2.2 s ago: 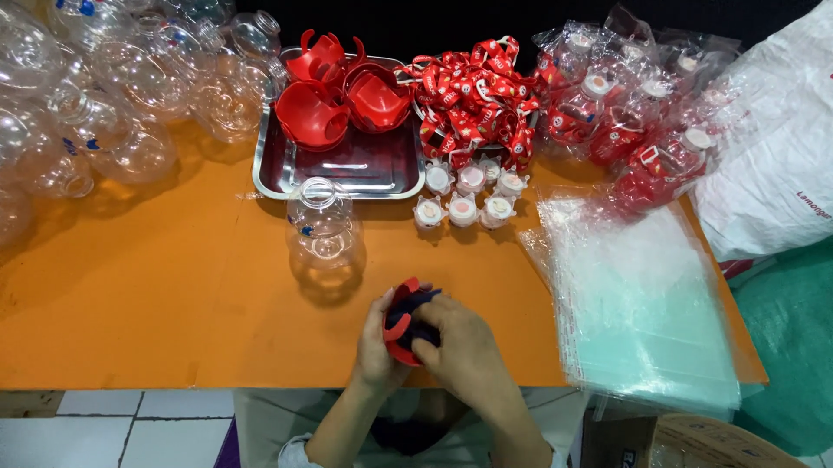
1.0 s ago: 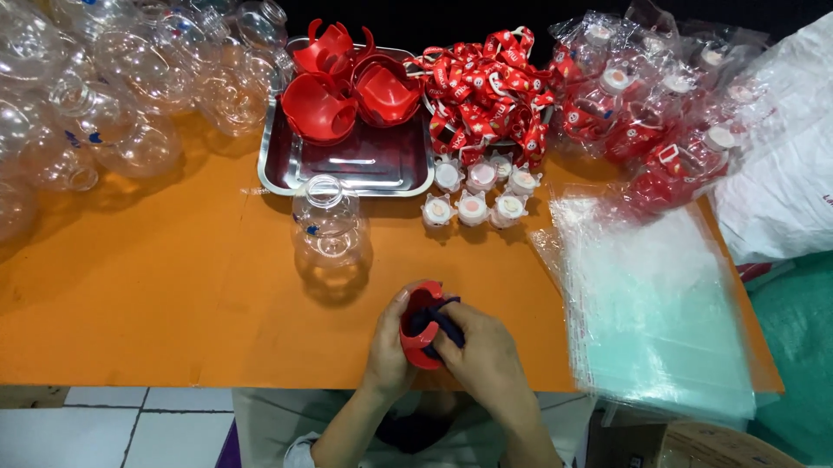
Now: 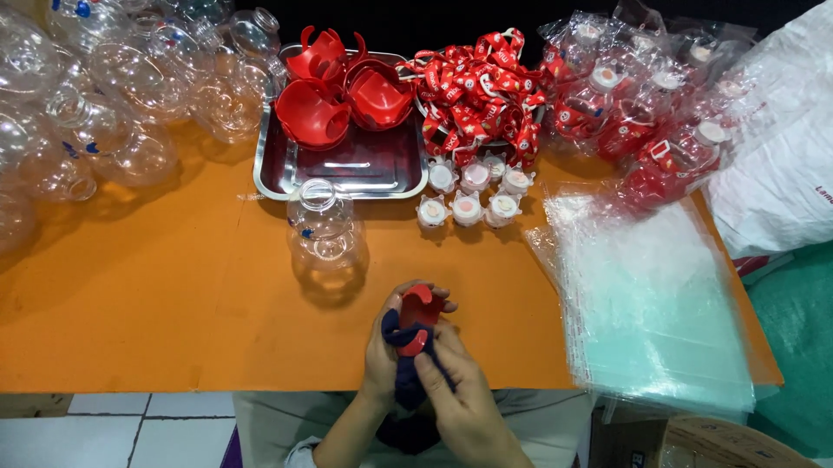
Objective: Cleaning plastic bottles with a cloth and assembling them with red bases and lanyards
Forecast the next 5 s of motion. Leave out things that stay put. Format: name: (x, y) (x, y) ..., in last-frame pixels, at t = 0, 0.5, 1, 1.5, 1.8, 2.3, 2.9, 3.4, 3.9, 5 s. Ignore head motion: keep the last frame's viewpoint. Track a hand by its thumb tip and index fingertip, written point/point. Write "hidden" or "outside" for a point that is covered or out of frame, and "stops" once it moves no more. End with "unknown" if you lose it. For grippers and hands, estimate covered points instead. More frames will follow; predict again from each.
red plastic bottle base: (418, 320) (422, 351) (427, 326) (439, 308) (444, 325) (427, 319) (422, 329) (408, 337) (398, 307) (400, 284)
dark blue cloth: (409, 358) (432, 316) (495, 283) (493, 268) stops
clear plastic bottle: (324, 234) (324, 234) (324, 234) (324, 234) (324, 234) (367, 268) (379, 301) (398, 314) (390, 298) (404, 291)
left hand: (397, 301)/(428, 291) (402, 309)/(434, 312) (402, 296)/(429, 294) (427, 312)/(431, 322) (357, 295)/(309, 265) (408, 300)/(367, 248) (412, 332)/(391, 280) (422, 360)/(402, 262) (399, 329)/(364, 250) (422, 339)/(382, 261)
right hand: (416, 352)/(391, 332) (447, 316)/(433, 284) (501, 278)/(502, 266) (463, 310)/(459, 276) (481, 302)/(461, 299) (450, 280)/(438, 303) (429, 293)/(423, 313) (432, 278)/(424, 278) (411, 306)/(420, 262) (418, 329)/(441, 273)

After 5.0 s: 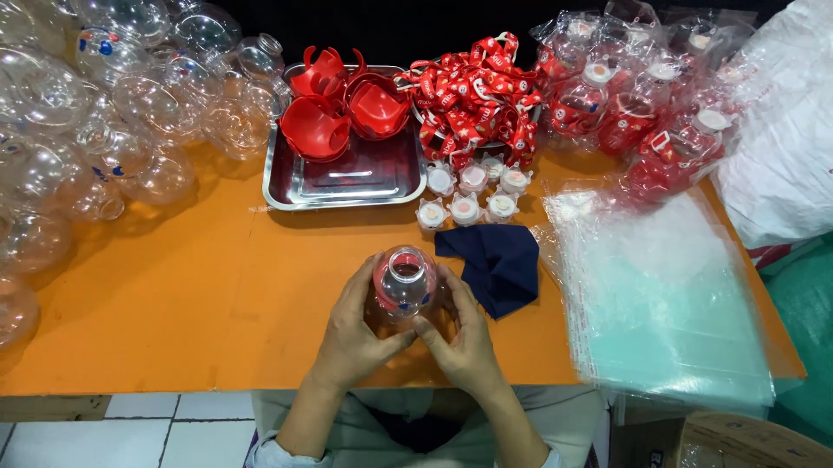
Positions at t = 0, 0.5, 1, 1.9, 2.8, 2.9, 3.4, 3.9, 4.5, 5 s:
red plastic bottle base: (404, 279) (407, 277) (401, 270) (391, 267) stops
clear plastic bottle: (405, 285) (407, 283) (401, 275) (394, 270) stops
red lanyard with white ring: hidden hidden hidden hidden hidden hidden hidden hidden (501, 86) (617, 12)
left hand: (422, 329)/(381, 256) (422, 330)/(384, 257) (421, 324)/(360, 246) (416, 320)/(366, 249) (412, 314)/(356, 239) (409, 313)/(353, 237) (359, 287)/(342, 234) (335, 287)/(342, 247) (443, 128)/(441, 118) (477, 77)/(478, 53)
right hand: (417, 319)/(439, 266) (422, 318)/(446, 270) (424, 318)/(451, 267) (417, 323)/(438, 269) (410, 329)/(437, 263) (420, 325)/(443, 263) (482, 216)/(478, 206) (507, 106)/(505, 110) (506, 88)/(506, 89) outside

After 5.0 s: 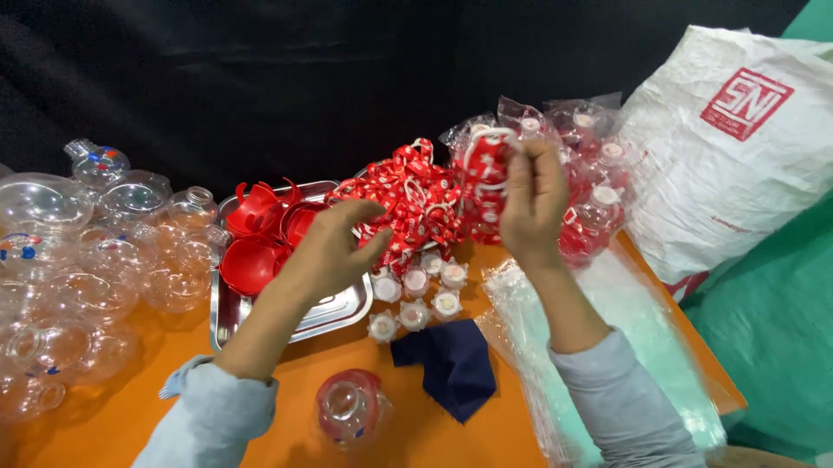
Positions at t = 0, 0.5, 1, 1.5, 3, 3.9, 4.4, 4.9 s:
red lanyard with white ring: (487, 182) (481, 412) (459, 442) (456, 447) outside outside outside outside
left hand: (386, 239)/(384, 213) (473, 415)/(469, 360) outside outside outside outside/(396, 430) outside/(190, 393) outside/(158, 438)
right hand: (518, 158)/(502, 162) (490, 372)/(475, 369) (456, 459)/(445, 460) (489, 429)/(480, 419) (548, 422)/(546, 431) outside outside outside

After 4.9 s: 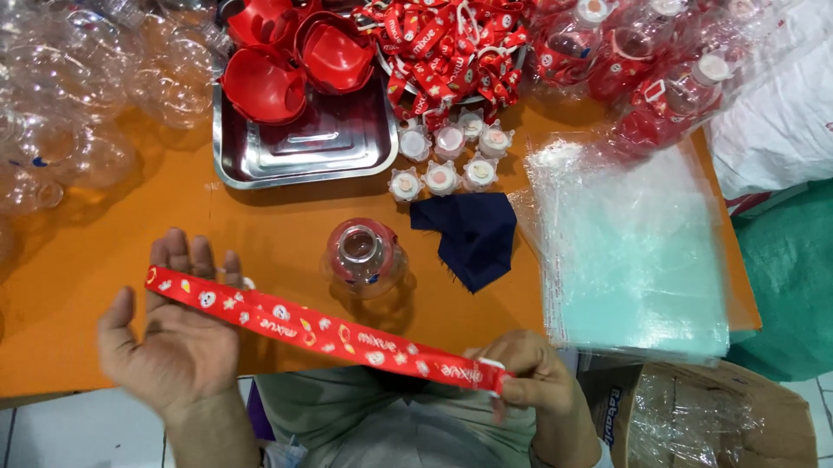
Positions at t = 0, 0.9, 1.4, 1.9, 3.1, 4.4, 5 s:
red lanyard with white ring: (325, 333) (299, 318) (367, 361) (409, 276) (385, 294) (356, 312) (363, 303)
left hand: (126, 293)/(161, 247) (135, 302)/(166, 276) (364, 380)/(391, 439) (217, 307)/(241, 302) (215, 320)/(211, 313) (331, 279)/(324, 303) (331, 229)/(339, 241)
right hand: (504, 386)/(496, 412) (471, 324)/(476, 337) (429, 379)/(414, 290) (574, 228)/(547, 219) (534, 250)/(513, 251) (377, 285)/(378, 287) (375, 238)/(375, 248)

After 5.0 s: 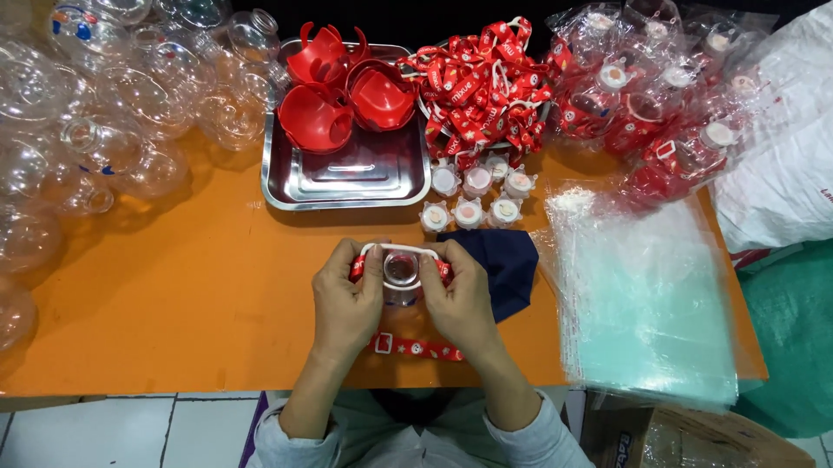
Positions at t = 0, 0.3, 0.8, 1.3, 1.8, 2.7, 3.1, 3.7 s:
left hand: (381, 247)/(385, 259) (371, 250)/(374, 264) (366, 255)/(368, 277) (365, 269)/(362, 291) (368, 285)/(356, 300) (361, 268)/(376, 281) (364, 267)/(370, 276) (373, 269)/(382, 281)
right hand: (419, 259)/(416, 268) (424, 253)/(427, 266) (427, 263)/(427, 277) (425, 275)/(429, 287) (430, 279)/(442, 294) (429, 268)/(428, 283) (431, 270)/(435, 282) (389, 309)/(411, 244)

